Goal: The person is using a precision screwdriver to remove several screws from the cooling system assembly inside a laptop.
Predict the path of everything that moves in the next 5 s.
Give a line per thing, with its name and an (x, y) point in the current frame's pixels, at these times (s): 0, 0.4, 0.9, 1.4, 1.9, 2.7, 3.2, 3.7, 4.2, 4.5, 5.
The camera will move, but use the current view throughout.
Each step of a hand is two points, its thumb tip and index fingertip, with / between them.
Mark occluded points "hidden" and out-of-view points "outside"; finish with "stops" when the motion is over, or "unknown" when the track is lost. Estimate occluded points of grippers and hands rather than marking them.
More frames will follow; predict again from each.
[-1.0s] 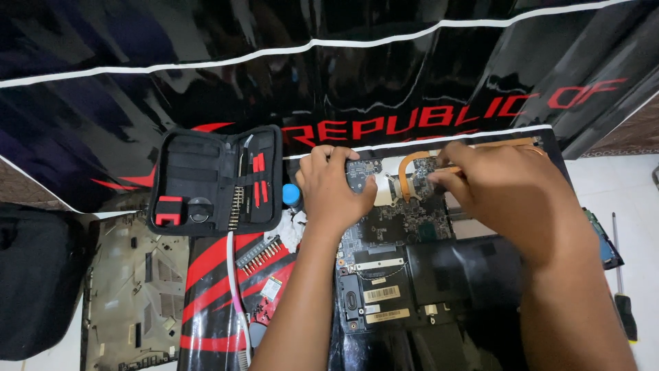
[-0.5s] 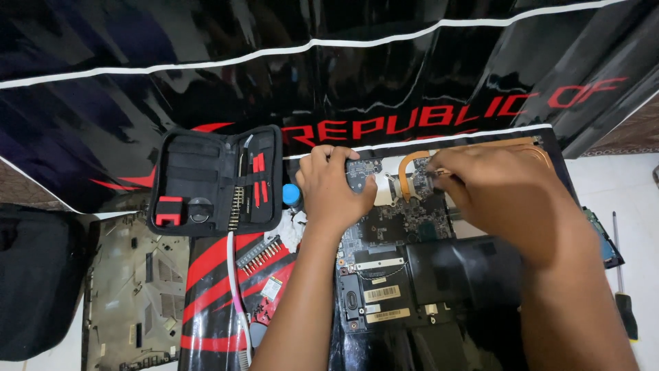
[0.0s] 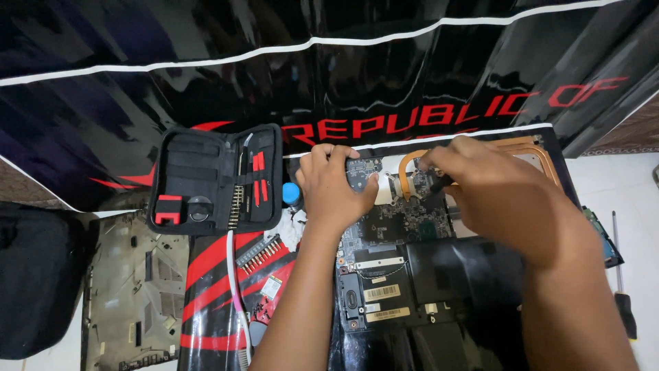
red and black precision screwdriver: (439, 180) (440, 180) (449, 175) (446, 157) (443, 158) (442, 159) (443, 160) (436, 155) (433, 153) (435, 152) (439, 150)
right hand: (458, 189)/(431, 164) (457, 189)/(429, 166) (449, 189)/(451, 180) (445, 164)/(447, 159) (441, 163)/(444, 160) (444, 165)/(442, 160) (443, 165)/(441, 160) (433, 154)/(460, 155) (418, 139)/(443, 131) (420, 155)/(428, 141) (423, 157)/(436, 136)

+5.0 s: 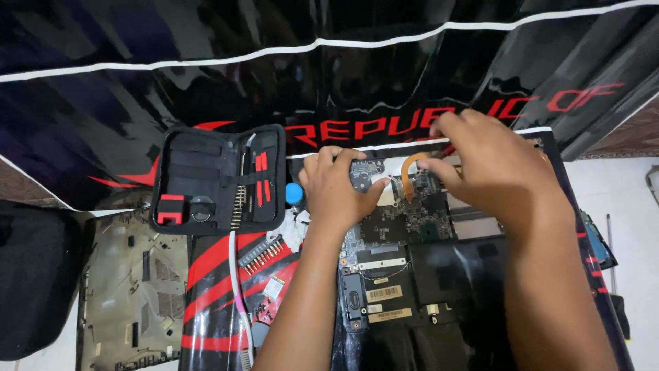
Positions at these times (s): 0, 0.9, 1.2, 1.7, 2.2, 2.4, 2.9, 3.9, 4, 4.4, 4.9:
red and black precision screwdriver: (444, 153) (442, 155) (441, 155) (441, 156) (449, 154) (442, 151) (442, 154) (445, 152) (443, 151) (445, 151) (420, 160)
right hand: (428, 160)/(440, 139) (426, 162)/(440, 143) (449, 159)/(431, 147) (435, 166)/(432, 139) (428, 155)/(450, 147) (448, 156)/(435, 146) (446, 166)/(430, 144) (437, 153)/(443, 146) (453, 159)/(434, 149) (440, 159)/(448, 153) (412, 167)/(425, 161)

